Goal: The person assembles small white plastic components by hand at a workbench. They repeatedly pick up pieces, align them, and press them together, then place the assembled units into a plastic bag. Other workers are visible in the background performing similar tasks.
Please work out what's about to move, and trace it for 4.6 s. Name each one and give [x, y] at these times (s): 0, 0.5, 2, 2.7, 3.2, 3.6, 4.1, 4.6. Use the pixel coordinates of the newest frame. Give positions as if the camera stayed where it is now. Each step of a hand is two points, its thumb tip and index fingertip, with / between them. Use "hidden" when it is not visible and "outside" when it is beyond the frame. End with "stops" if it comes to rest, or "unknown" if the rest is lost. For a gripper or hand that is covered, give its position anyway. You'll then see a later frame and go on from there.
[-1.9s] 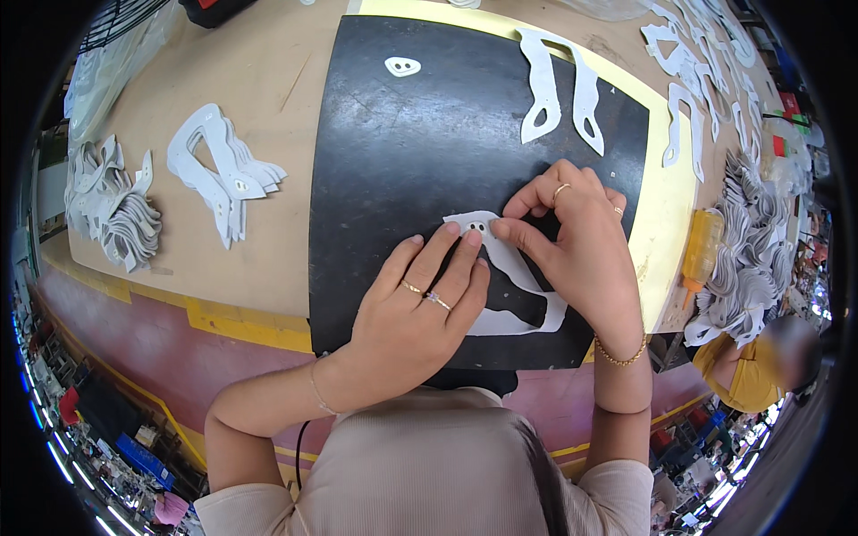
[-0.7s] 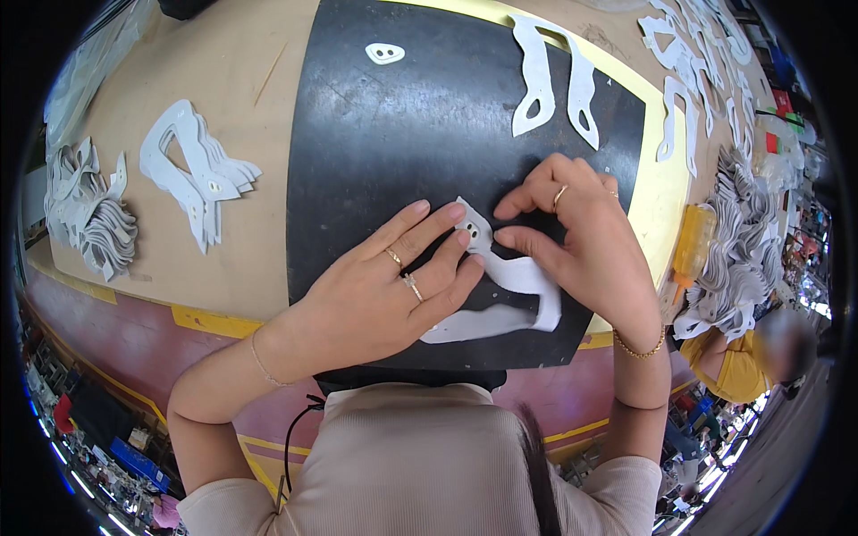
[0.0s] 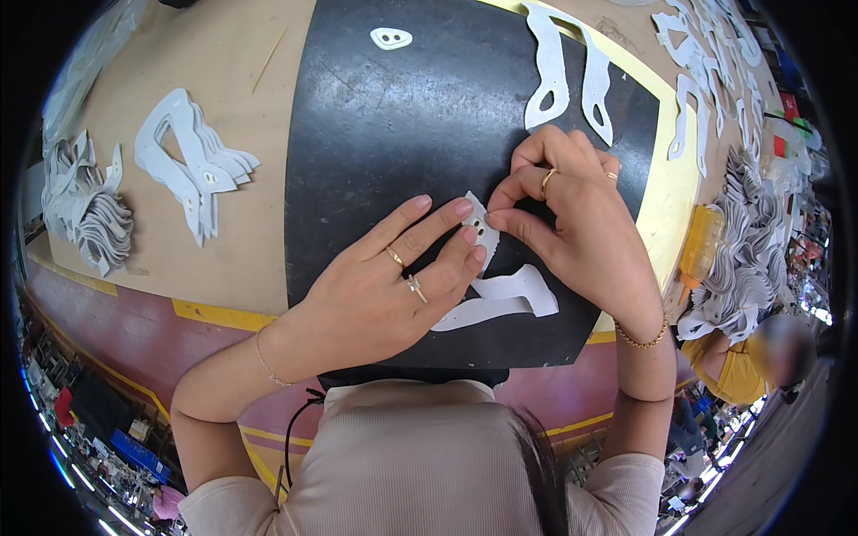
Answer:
left hand: [445, 284]/[466, 253] [448, 279]/[468, 250] [423, 283]/[468, 258] [427, 288]/[466, 243] [427, 294]/[470, 244] [431, 281]/[471, 239] [430, 275]/[476, 238] [439, 288]/[471, 267]
right hand: [502, 221]/[514, 212] [497, 210]/[510, 194] [504, 231]/[518, 214] [502, 224]/[509, 216] [504, 218]/[514, 212] [502, 217]/[516, 210] [502, 216]/[513, 213] [506, 265]/[495, 227]

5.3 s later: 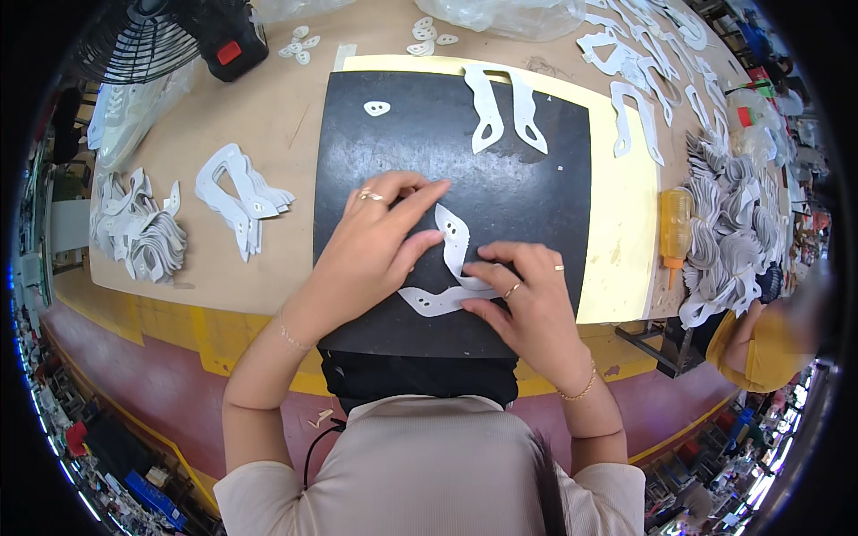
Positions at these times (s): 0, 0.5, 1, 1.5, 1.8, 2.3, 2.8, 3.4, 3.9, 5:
white U-shaped eyestay piece with inserts: [461, 277] [466, 290] [480, 288] [488, 326] [486, 332] [480, 341] [479, 351] [479, 349] [449, 256] [314, 259]
left hand: [431, 236]/[442, 202] [403, 240]/[404, 255] [461, 286]/[476, 278] [470, 320]/[467, 335] [475, 331]/[462, 346] [474, 338]/[444, 360] [475, 345]/[437, 361] [465, 321]/[448, 340] [321, 238]/[299, 209] [281, 289]/[280, 268]
right hand: [473, 302]/[474, 267] [498, 308]/[512, 300] [495, 350]/[525, 312] [503, 321]/[499, 309] [501, 324]/[501, 314] [497, 339]/[501, 332] [496, 351]/[500, 342] [486, 353]/[480, 319] [486, 293]/[476, 246] [317, 253]/[330, 237]

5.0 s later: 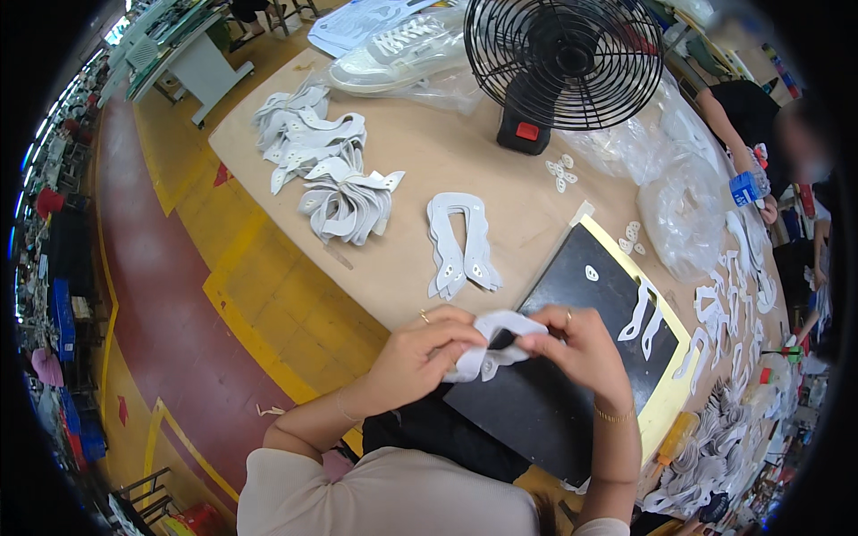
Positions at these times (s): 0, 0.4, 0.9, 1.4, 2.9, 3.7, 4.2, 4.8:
white U-shaped eyestay piece with inserts: [493, 338] [461, 237] [444, 227] stops
white U-shaped eyestay piece with oval cutouts: [643, 316] [643, 316] [643, 316] [648, 319] [551, 199] [594, 396] [584, 387] [572, 386]
left hand: [469, 344]/[482, 331] [442, 234]/[441, 204] [515, 283]/[536, 250] [619, 354]/[635, 342] [562, 194]/[554, 180] [577, 414]/[594, 380] [546, 316]/[558, 286] [572, 276]/[582, 257]
right hand: [517, 342]/[521, 334] [479, 188]/[482, 175] [687, 418]/[506, 523] [723, 460]/[693, 515] unknown

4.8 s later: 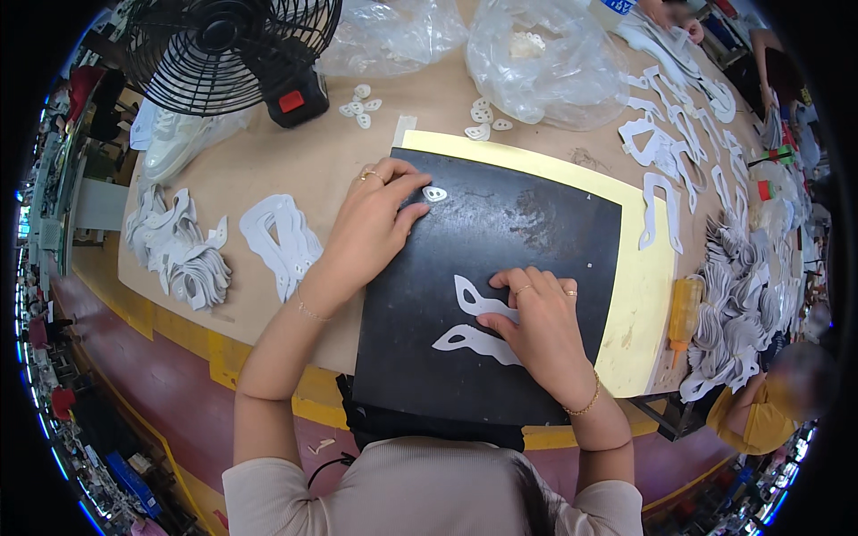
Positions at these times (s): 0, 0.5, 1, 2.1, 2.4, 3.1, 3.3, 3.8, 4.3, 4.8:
white U-shaped eyestay piece with oval cutouts: [491, 326] [483, 316] [493, 320] [488, 348] [493, 347] [507, 355] [520, 349] [516, 349] [558, 372] [557, 378]
small white two-hole insert: [434, 193] [430, 193] [437, 193] [424, 295] [432, 311] [465, 334] [472, 332] stops
left hand: [422, 208]/[424, 181] [424, 205]/[428, 179] [428, 203]/[428, 178] [408, 295]/[427, 282] [420, 319]/[415, 306] [459, 344]/[468, 327] [462, 348]/[467, 327] [448, 337]/[456, 322] [450, 351]/[444, 342] [442, 350]/[436, 340]
right hand: [486, 320]/[497, 287] [486, 322]/[499, 292] [485, 361]/[492, 333] [482, 352]/[485, 325] [482, 356]/[483, 333] [498, 355]/[503, 342] [505, 353]/[507, 341] [511, 349]/[509, 338] [490, 357]/[489, 343] [482, 360]/[484, 345]

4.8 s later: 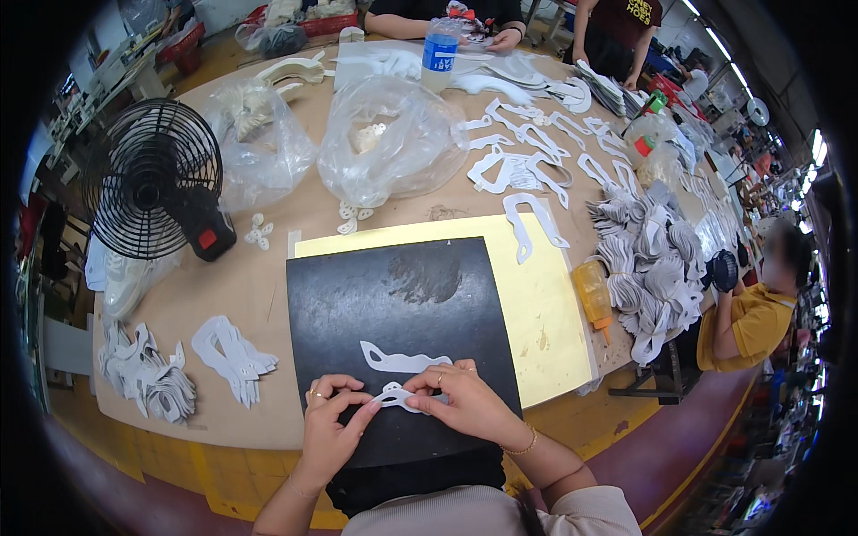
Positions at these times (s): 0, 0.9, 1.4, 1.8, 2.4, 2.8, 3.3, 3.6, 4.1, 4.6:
right hand: [408, 404]/[408, 392] [413, 400]/[414, 397] [412, 407]/[413, 394] [414, 408]/[416, 396] [414, 407]/[416, 399] [414, 408]/[417, 398] [415, 408]/[416, 398] [417, 407]/[418, 398] [419, 401]/[423, 386] [416, 398]/[429, 391]

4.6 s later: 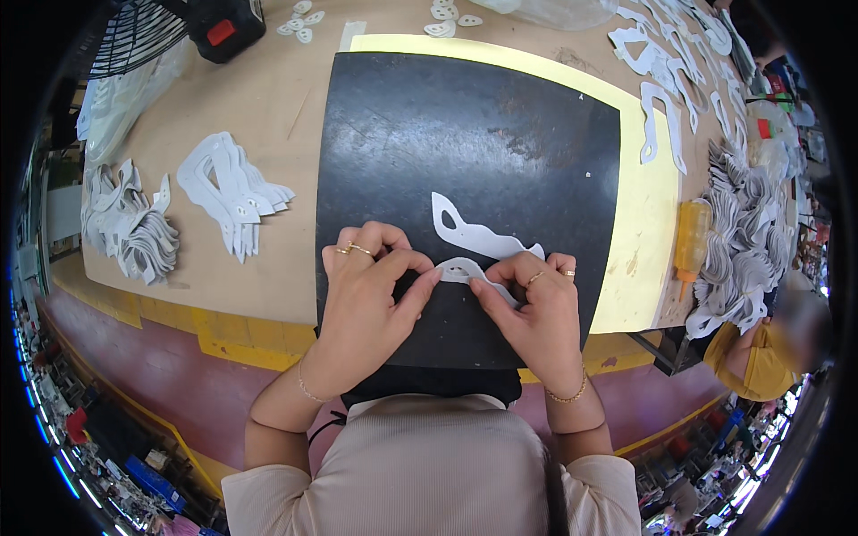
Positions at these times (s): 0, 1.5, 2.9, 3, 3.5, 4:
left hand: [431, 278]/[423, 273] [429, 279]/[423, 272] [444, 279]/[440, 261] [445, 279]/[440, 259] [447, 282]/[441, 259] [452, 335]/[460, 316]

